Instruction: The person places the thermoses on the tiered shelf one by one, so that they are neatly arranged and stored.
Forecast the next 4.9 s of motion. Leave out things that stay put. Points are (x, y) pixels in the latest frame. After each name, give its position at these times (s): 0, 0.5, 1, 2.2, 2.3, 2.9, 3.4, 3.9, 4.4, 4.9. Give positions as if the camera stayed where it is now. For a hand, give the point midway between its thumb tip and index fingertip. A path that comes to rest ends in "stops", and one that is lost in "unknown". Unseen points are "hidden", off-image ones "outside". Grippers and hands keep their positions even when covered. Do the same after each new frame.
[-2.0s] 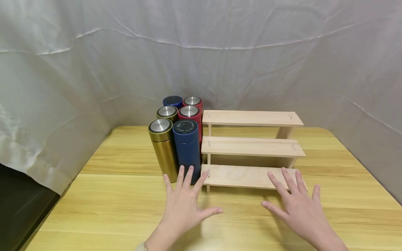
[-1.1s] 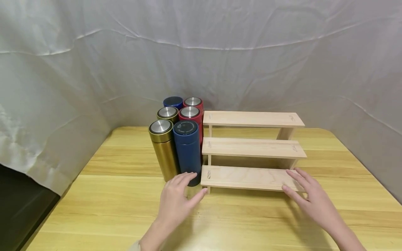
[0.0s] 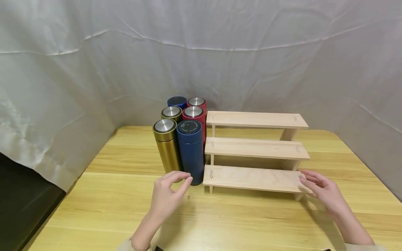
gold thermos: (169, 151) (169, 151) (169, 151) (169, 151) (169, 151) (170, 151) (169, 151) (168, 153) (163, 153) (162, 155)
left hand: (192, 178) (182, 171) (171, 163) (161, 145) (163, 144) (169, 144) (170, 145) (167, 146) (161, 146) (162, 148)

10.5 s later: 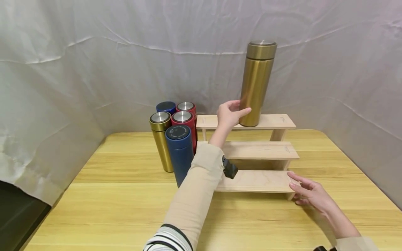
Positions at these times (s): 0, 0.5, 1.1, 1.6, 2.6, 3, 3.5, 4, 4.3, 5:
gold thermos: (256, 84) (264, 83) (271, 82) stops
left hand: (247, 105) (253, 105) (259, 106) (256, 108) (246, 131) (236, 140) (220, 151) (207, 158) (200, 163) (172, 165)

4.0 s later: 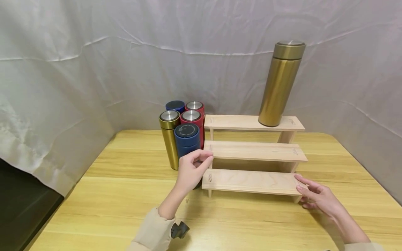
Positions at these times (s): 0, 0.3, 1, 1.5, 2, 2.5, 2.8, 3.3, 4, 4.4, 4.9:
left hand: (214, 157) (208, 161) (180, 163) (180, 157) (186, 155) (189, 156) (191, 157) (191, 157) (192, 158) (190, 154) (192, 147)

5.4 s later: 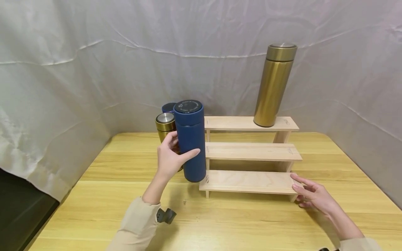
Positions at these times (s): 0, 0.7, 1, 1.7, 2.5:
matte navy blue thermos: (192, 141) (199, 128) (204, 122) (211, 106) (225, 88)
left hand: (192, 141) (199, 128) (205, 121) (212, 105) (224, 86)

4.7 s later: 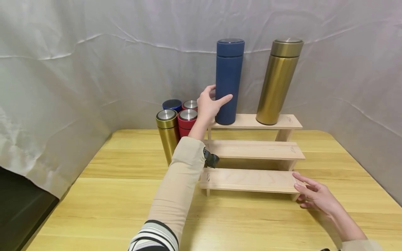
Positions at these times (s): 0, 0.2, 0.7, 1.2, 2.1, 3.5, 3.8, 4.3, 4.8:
left hand: (225, 90) (228, 90) (229, 93) (226, 99) (224, 109) (196, 135) (184, 138) (166, 139) (156, 138)

